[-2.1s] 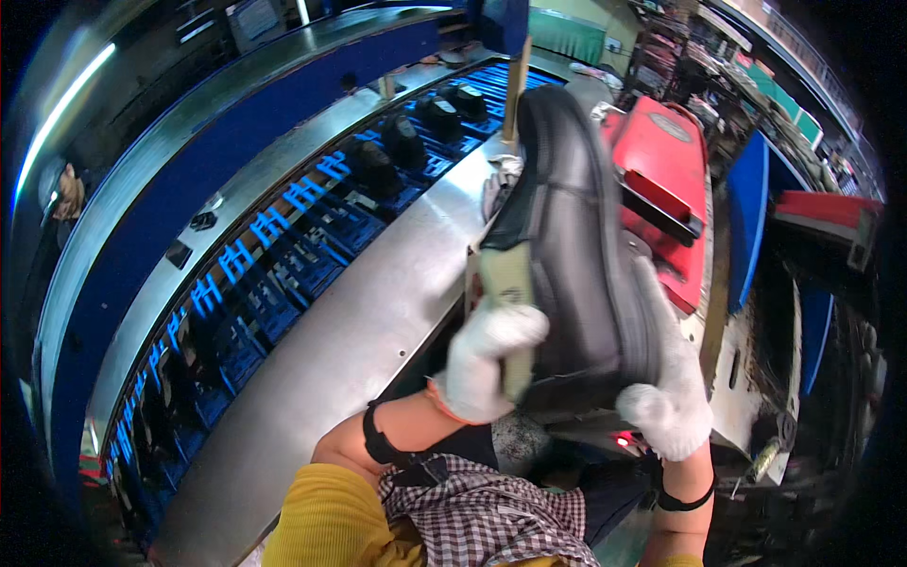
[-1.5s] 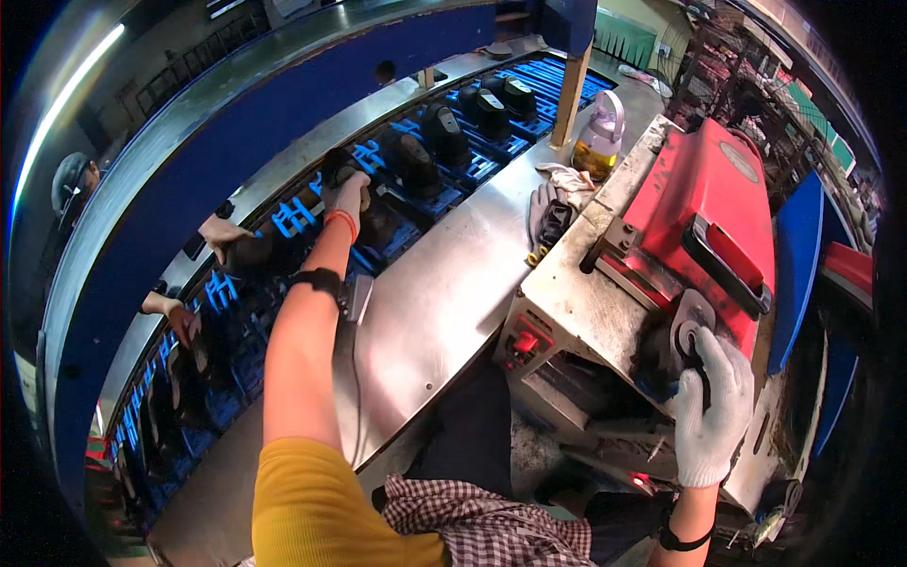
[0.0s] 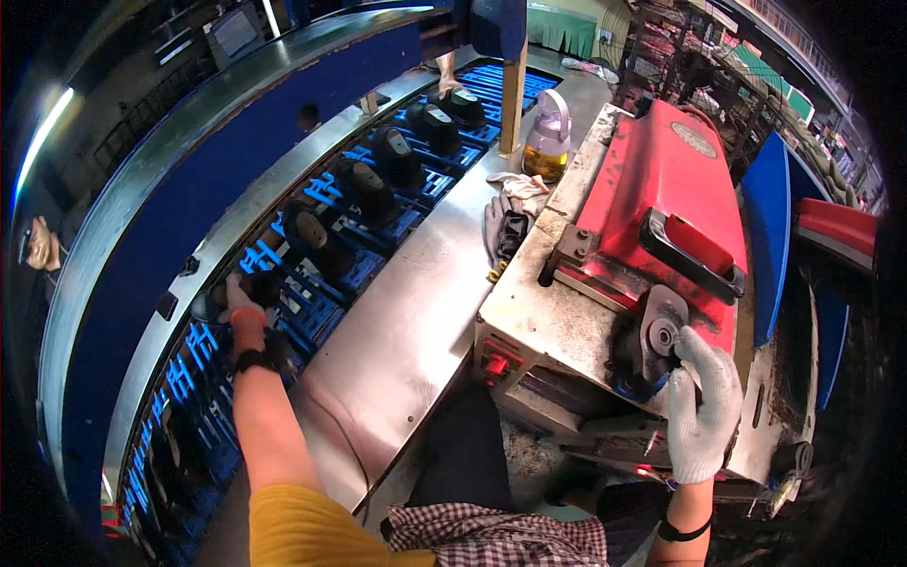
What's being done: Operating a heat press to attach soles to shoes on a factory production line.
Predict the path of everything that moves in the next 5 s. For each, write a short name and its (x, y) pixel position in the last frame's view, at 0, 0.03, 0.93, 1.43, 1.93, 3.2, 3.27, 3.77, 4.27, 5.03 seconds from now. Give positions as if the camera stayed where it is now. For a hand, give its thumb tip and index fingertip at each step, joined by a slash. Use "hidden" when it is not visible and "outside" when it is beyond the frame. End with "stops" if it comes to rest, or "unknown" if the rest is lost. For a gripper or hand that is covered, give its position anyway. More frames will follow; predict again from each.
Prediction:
black leather shoe on green last: (241, 295) (235, 297) (791, 409) (801, 337) (808, 334) hidden hidden hidden hidden hidden
red press lid with black handle: (836, 234) (836, 234) (836, 234) hidden hidden (835, 346) (829, 338) (823, 333) stops
left hand: (230, 274)/(244, 273) (224, 280)/(239, 276) (736, 501)/(755, 358) unknown
right hand: (680, 378)/(687, 336) (679, 377)/(685, 336) (795, 497)/(803, 410) (808, 343)/(820, 330) (801, 378)/(815, 347) (820, 414)/(826, 406) (820, 412)/(824, 406) (824, 394)/(819, 396) stops

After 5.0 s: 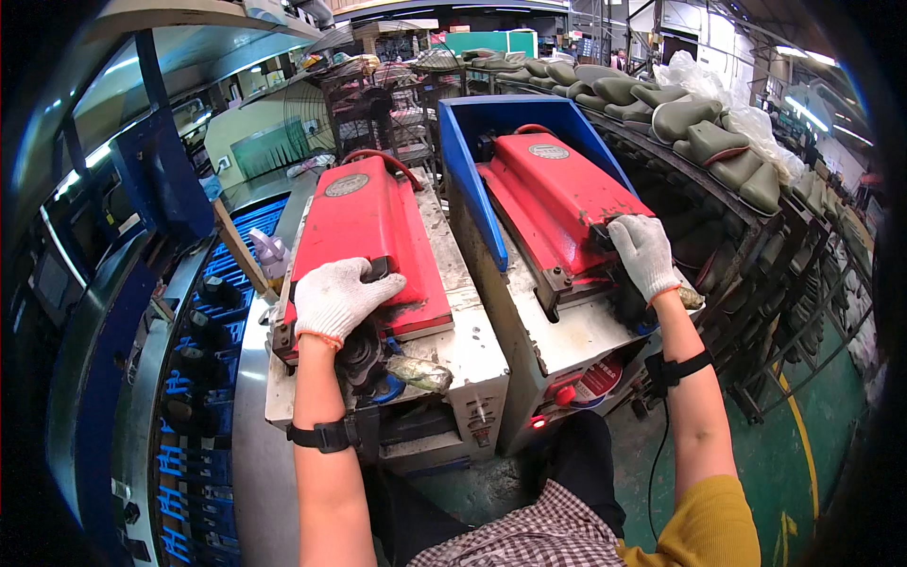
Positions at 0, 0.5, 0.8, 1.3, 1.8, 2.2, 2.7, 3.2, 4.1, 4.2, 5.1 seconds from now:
cam latch with tape-wrapped lever: (397, 367) (397, 367) (397, 367) (397, 367) (397, 367) (397, 367) (397, 367) (384, 365) (367, 381) (358, 392) (338, 394)
left hand: (402, 282)/(365, 285) (401, 282)/(364, 285) (402, 283)/(365, 284) (402, 282)/(366, 285) (401, 282)/(365, 284) (402, 282)/(366, 284) (405, 282)/(368, 284) (390, 291)/(368, 291) (396, 287)/(375, 294) (394, 288)/(375, 296) (376, 257)/(351, 241)

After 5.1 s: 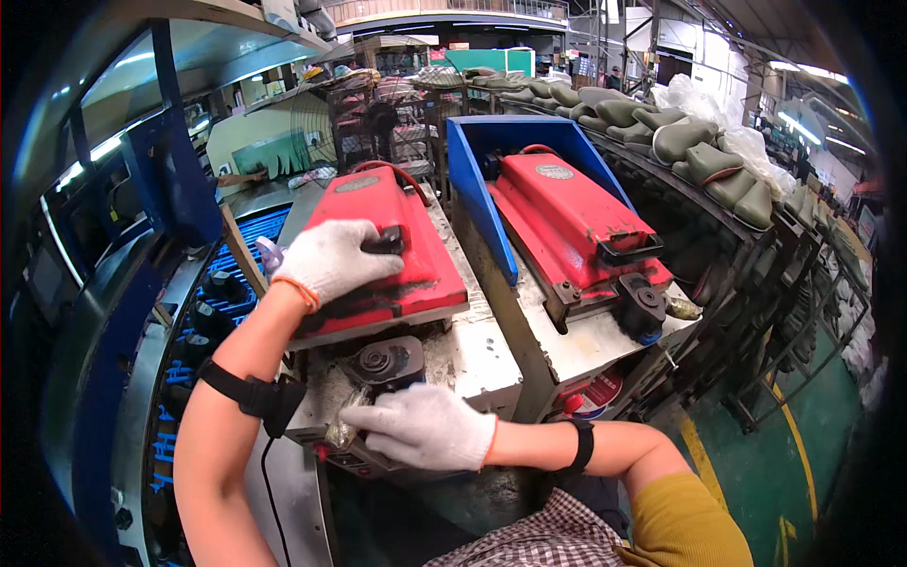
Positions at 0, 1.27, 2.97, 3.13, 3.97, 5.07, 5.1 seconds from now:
black leather shoe on green last: hidden (318, 311) (159, 425) (159, 425) (159, 425) hidden hidden
black leather shoe on green last: hidden (154, 501) (172, 502) (156, 513) (301, 309) (353, 291) (353, 291)
red press lid with black handle: (371, 238) (326, 161) (326, 161) (326, 161) (326, 161) (348, 208) (353, 222)
left hand: (399, 266)/(371, 250) (295, 327)/(314, 305) (140, 488)/(156, 531) (176, 488)/(166, 481) (265, 323)/(289, 302) (383, 143)/(358, 161) (400, 155)/(365, 185)
right hand: (374, 441)/(346, 411) (376, 308)/(366, 270) (471, 351)/(467, 324) (474, 353)/(464, 328) (312, 280)/(300, 281) (419, 374)/(399, 371) (430, 399)/(405, 403)

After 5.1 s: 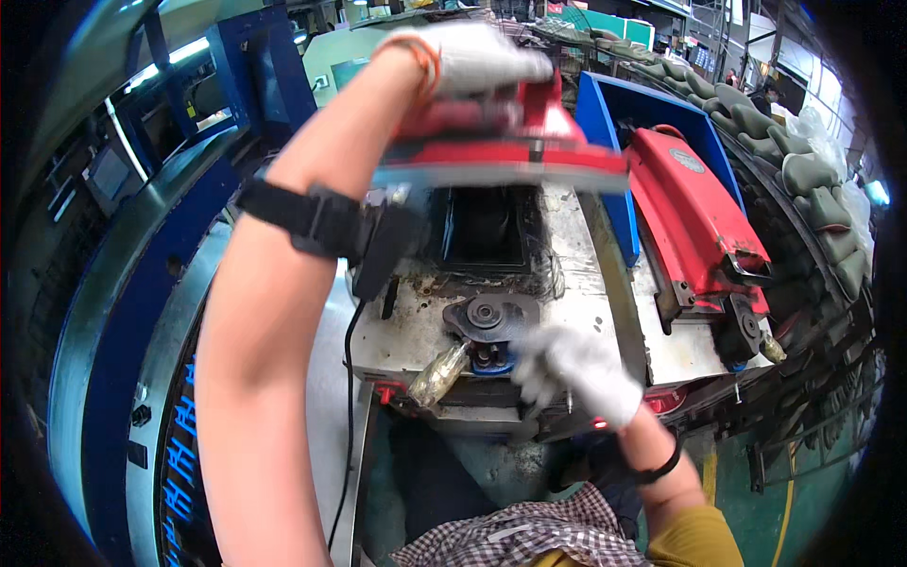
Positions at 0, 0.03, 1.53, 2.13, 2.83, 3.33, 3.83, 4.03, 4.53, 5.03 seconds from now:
black leather shoe on green last: hidden hidden hidden hidden (727, 262) (690, 242) (735, 259) (722, 283) (282, 382) hidden
red press lid with black handle: (496, 135) (498, 152) (494, 189) stops
red press lid with black handle: (694, 210) (694, 210) (694, 210) (710, 208) (737, 175) (748, 147) (731, 136) stops
cam latch with tape-wrapped lever: (762, 340) (762, 340) (760, 344) (752, 358) stops
left hand: (557, 73)/(514, 85) (574, 93)/(517, 114) (645, 266)/(642, 221) (755, 275)/(776, 234) (745, 222)/(771, 180) (754, 185)/(775, 133) (724, 193)/(692, 120) (659, 322)/(637, 277) (267, 408)/(278, 388) (215, 342)/(228, 331)
right hand: (537, 347)/(508, 333) (539, 376)/(504, 369) (770, 331)/(770, 325) (761, 364)/(772, 332) (730, 306)/(716, 286) (682, 260)/(685, 211) (750, 236)/(734, 233) (773, 292)/(745, 240) (521, 383)/(509, 323) (597, 346)/(603, 313)

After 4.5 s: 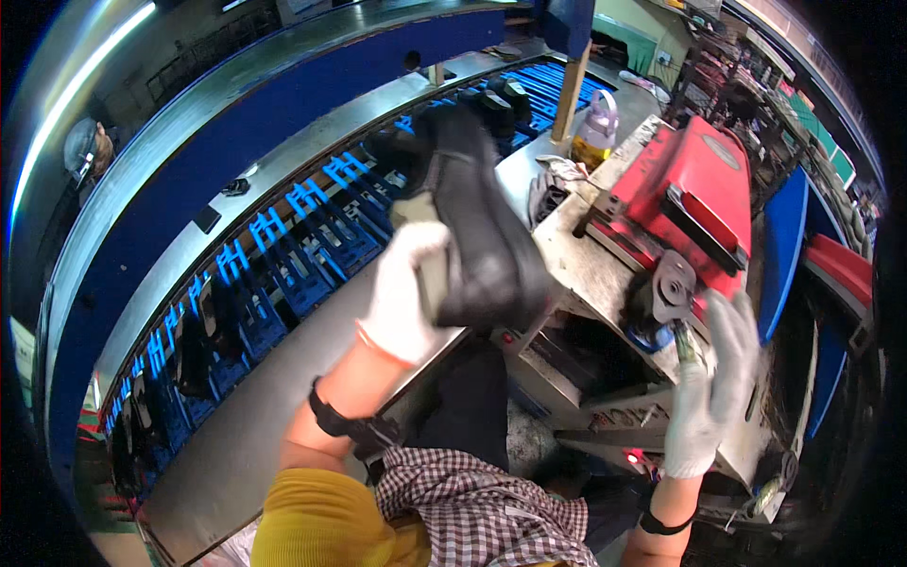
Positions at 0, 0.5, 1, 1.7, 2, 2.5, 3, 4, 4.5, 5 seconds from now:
black leather shoe on green last: hidden hidden hidden hidden hidden hidden hidden (301, 218) (348, 209) (542, 270)
left hand: (426, 236)/(448, 225) (365, 161)/(382, 160) (396, 150)/(377, 144) (348, 210)/(321, 198) (335, 230)/(307, 217) (295, 257)/(264, 242) (347, 268)/(326, 261) (336, 200)/(317, 200) (323, 186)/(343, 194) (477, 308)/(530, 291)
right hand: (688, 356)/(709, 303) (707, 382)/(731, 359) (697, 348)/(717, 317) (671, 330)/(676, 304) (670, 330)/(681, 300) (672, 328)/(680, 298) (677, 334)/(684, 306) (703, 352)/(703, 333) (679, 338)/(684, 311) (660, 408)/(688, 326)

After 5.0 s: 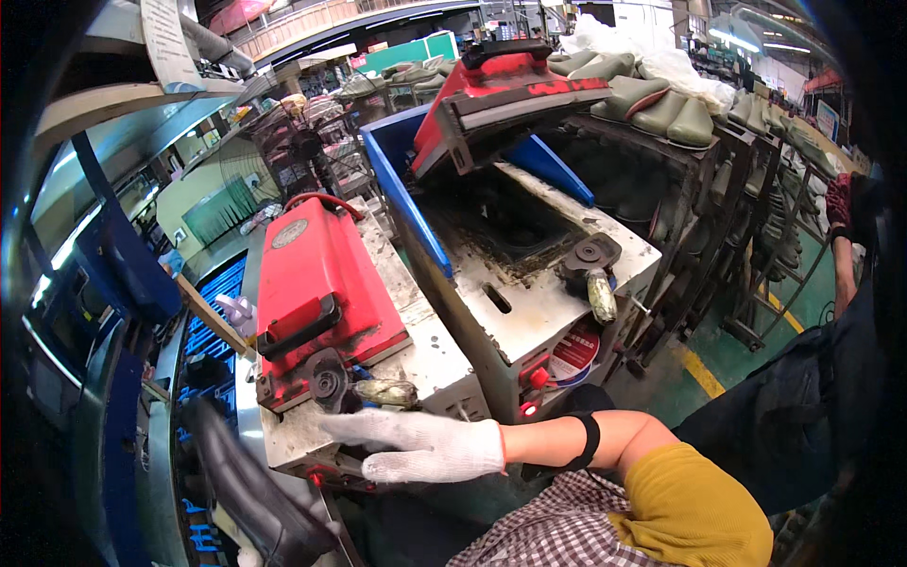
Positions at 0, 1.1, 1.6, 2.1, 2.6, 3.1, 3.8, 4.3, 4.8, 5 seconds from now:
black leather shoe on green last: (255, 493) (489, 203) (512, 209) hidden hidden hidden hidden hidden hidden hidden
red press lid with black handle: (503, 102) (499, 102) (522, 126) (504, 190) (498, 184) (492, 184) (491, 191) stops
cam latch with tape-wrapped lever: (597, 281) (597, 281) (597, 281) (599, 275) (605, 275) (615, 256) (627, 252) stops
left hand: (255, 543)/(275, 499) (515, 51)/(493, 42) (518, 83)/(506, 62) (538, 231)/(549, 199) (539, 238)/(550, 204) (544, 236)/(552, 210) (340, 311)/(319, 314) (346, 311)/(320, 326) stops
right hand: (370, 469)/(327, 413) (491, 215)/(493, 182) (541, 243)/(539, 218) (586, 322)/(579, 301) (618, 273)/(612, 254) (642, 220)/(639, 206) (541, 207)/(548, 209) (529, 209)/(535, 216) (533, 202)/(541, 209) (531, 201)/(538, 210)

